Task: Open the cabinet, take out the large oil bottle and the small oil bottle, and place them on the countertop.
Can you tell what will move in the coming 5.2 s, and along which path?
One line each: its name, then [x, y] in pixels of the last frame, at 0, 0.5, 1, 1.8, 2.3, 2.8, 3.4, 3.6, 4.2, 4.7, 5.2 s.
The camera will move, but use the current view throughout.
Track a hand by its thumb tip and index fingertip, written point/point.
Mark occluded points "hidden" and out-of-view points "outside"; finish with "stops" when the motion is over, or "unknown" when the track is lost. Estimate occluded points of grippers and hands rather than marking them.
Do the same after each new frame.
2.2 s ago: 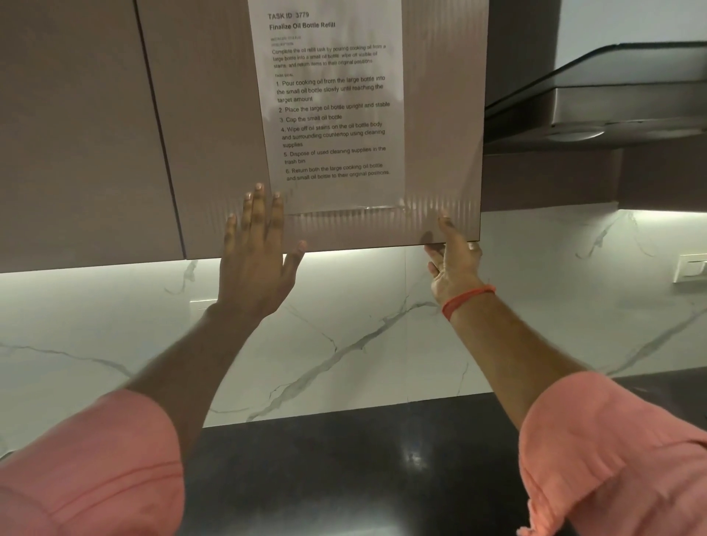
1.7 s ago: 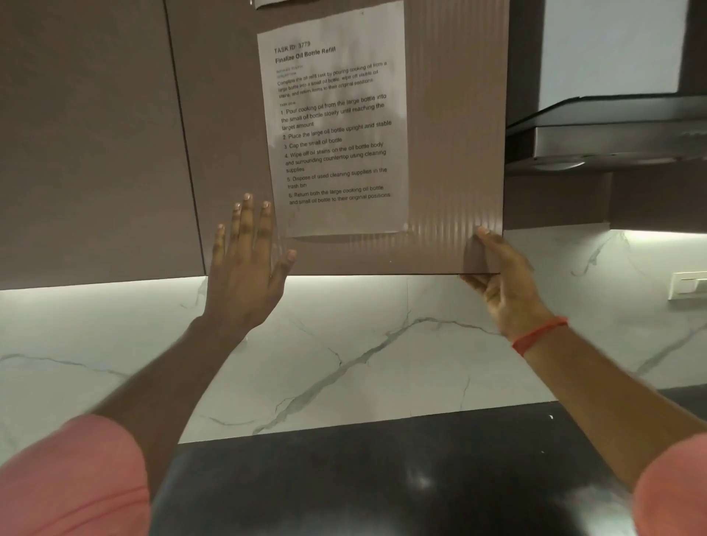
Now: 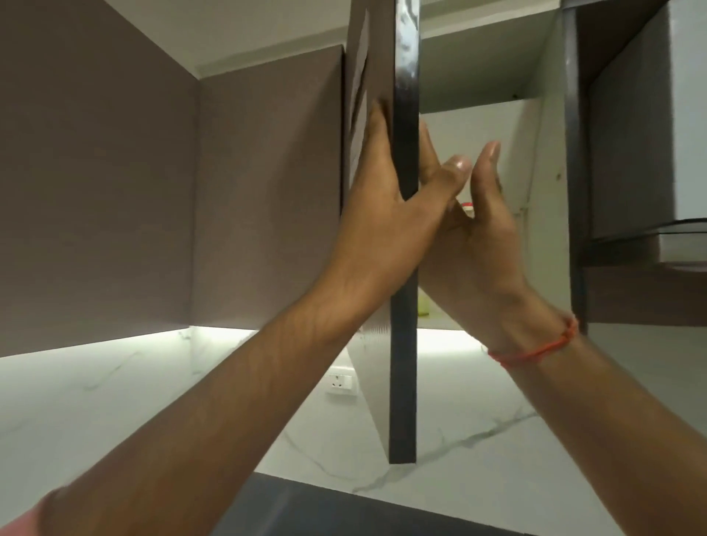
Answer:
brown cabinet door with white inner face: [384, 210] [310, 189] [240, 170] [355, 265] stops
large plastic oil bottle: hidden [469, 265] [469, 265] [469, 265] [469, 265] [469, 265] [468, 264] [469, 264] [478, 251] [506, 258] [525, 289]
small glass oil bottle: [423, 304] [423, 304] [423, 304] [423, 304] [423, 304] [423, 304] [420, 299] [420, 299] [422, 291] [433, 292] [447, 327]
black cap with yellow brush: hidden [420, 274] [420, 274] [420, 274] [420, 274] [420, 274] [420, 273] [421, 274] [419, 263] [428, 259] [441, 290]
red bottle cap: [467, 206] [467, 206] [467, 206] [467, 206] [467, 206] [467, 206] [468, 207] [469, 206] [480, 188] [507, 183] [525, 204]

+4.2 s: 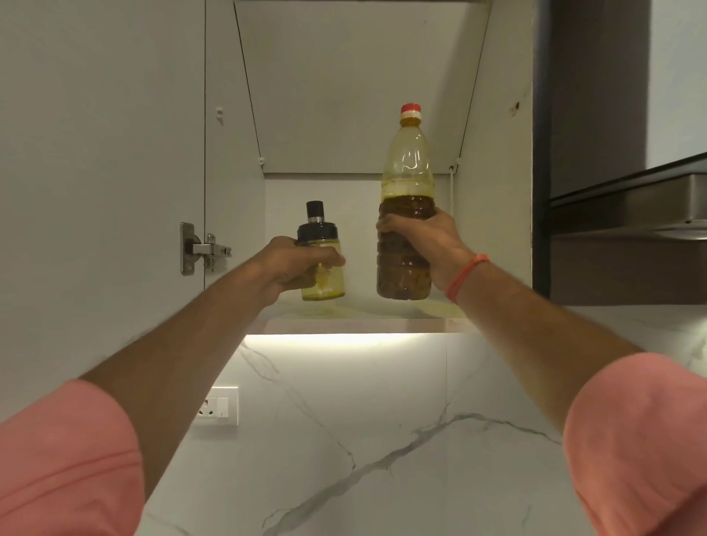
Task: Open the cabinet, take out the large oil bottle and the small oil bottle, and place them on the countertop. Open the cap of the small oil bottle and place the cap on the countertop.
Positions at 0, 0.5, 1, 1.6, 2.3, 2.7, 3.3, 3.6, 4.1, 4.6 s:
large plastic oil bottle: [407, 208] [456, 213] [492, 263] [474, 428] outside outside outside outside outside outside
small glass oil bottle: [321, 271] [338, 272] [362, 341] [353, 507] outside outside outside outside outside outside
black cap with yellow brush: [317, 227] [330, 214] [352, 267] [345, 427] outside outside outside outside outside outside
red bottle cap: [411, 108] [458, 86] [490, 113] [470, 287] [461, 488] outside outside outside outside outside
left hand: [342, 264]/[328, 256] [359, 264]/[345, 253] [382, 337]/[375, 309] [380, 515]/[366, 454] outside outside outside outside outside outside
right hand: [375, 229]/[395, 217] [424, 239]/[440, 220] [462, 304]/[468, 267] [449, 489]/[443, 429] outside outside outside outside outside outside

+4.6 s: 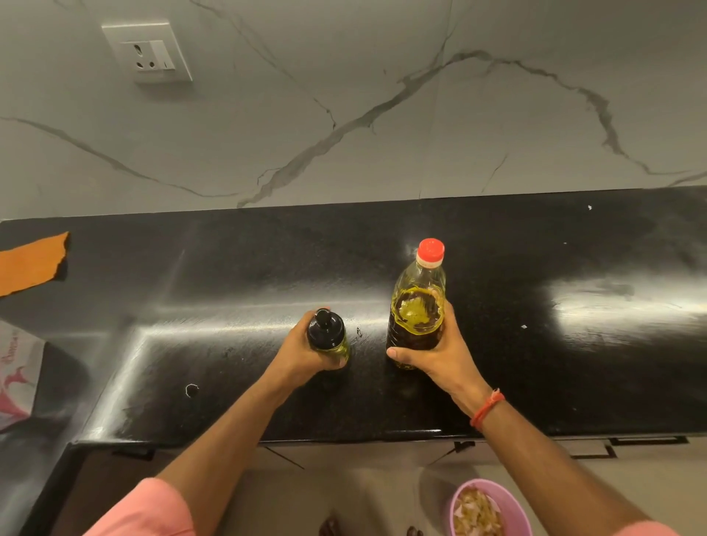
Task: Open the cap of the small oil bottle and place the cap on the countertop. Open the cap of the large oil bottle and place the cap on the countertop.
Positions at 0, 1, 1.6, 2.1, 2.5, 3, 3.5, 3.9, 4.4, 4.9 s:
black cap with yellow brush: [326, 329] [329, 329] [331, 326] [331, 323] [332, 327] [333, 318] [282, 303] [236, 336] [247, 354] [248, 354]
left hand: [343, 368]/[333, 317] [322, 335]/[347, 320] [325, 345]/[331, 318] [349, 338]/[320, 311] [324, 336]/[337, 312] [343, 330]/[314, 312] [298, 318]/[290, 297] [258, 352]/[237, 327] [265, 369]/[235, 343] [275, 370]/[233, 315]
right hand: [389, 356]/[422, 295] [313, 357]/[327, 330] [312, 356]/[327, 332] [312, 354]/[327, 332] [314, 356]/[329, 337] [314, 355]/[328, 336] [311, 355]/[326, 332] [312, 357]/[327, 332] [312, 357]/[328, 331] [306, 359]/[348, 299]

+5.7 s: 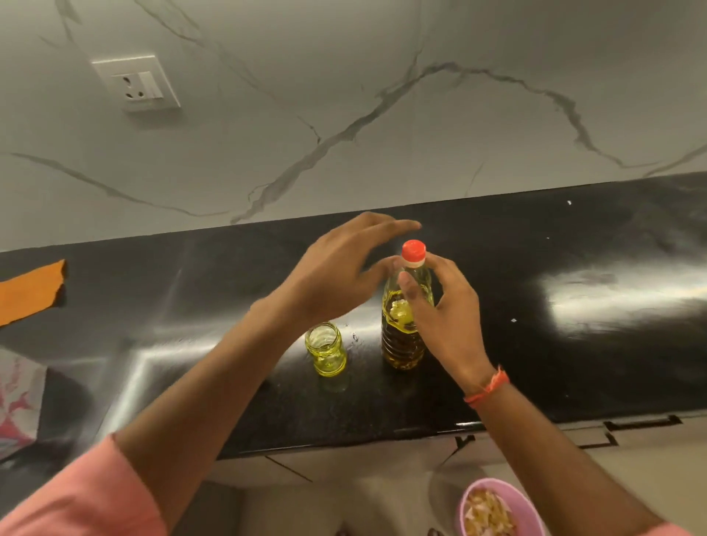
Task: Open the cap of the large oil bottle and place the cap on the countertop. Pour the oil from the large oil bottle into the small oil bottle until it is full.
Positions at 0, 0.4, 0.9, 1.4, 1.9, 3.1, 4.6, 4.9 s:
large plastic oil bottle: [405, 311] [409, 313] [409, 312] [410, 314] [411, 313] [411, 309] [421, 306] [424, 300]
red bottle cap: [413, 250] [416, 254] [417, 250] [420, 252] [417, 242] [250, 329] stops
left hand: [400, 254]/[416, 217] [410, 247]/[432, 234] [418, 244]/[422, 241] [431, 277]/[454, 230] [433, 245]/[426, 237] [254, 338]/[247, 322] [336, 367]/[297, 325] [337, 362]/[300, 322]
right hand: [403, 274]/[409, 253] [404, 277]/[408, 258] [406, 278]/[407, 259] [410, 282]/[412, 256] [411, 278]/[411, 261] [405, 282]/[409, 266] [394, 328]/[417, 291] [404, 325]/[420, 286]

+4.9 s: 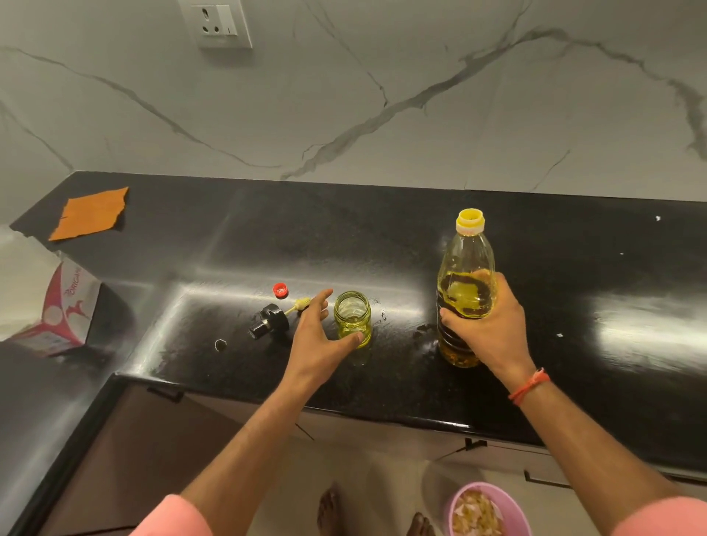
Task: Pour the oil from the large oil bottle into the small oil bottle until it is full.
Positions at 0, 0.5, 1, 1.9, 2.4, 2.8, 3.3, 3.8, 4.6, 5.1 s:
large plastic oil bottle: [465, 293] [463, 300] [453, 300] stops
left hand: [363, 337]/[332, 289] [368, 337]/[342, 287] [366, 335]/[351, 301] stops
right hand: [440, 314]/[466, 277] [442, 324]/[461, 280] [445, 332]/[444, 281] [439, 333]/[430, 273] [435, 334]/[425, 273] [434, 333]/[424, 273] [434, 333]/[424, 274] [438, 334]/[427, 274] [445, 334]/[433, 280] [448, 333]/[437, 282]

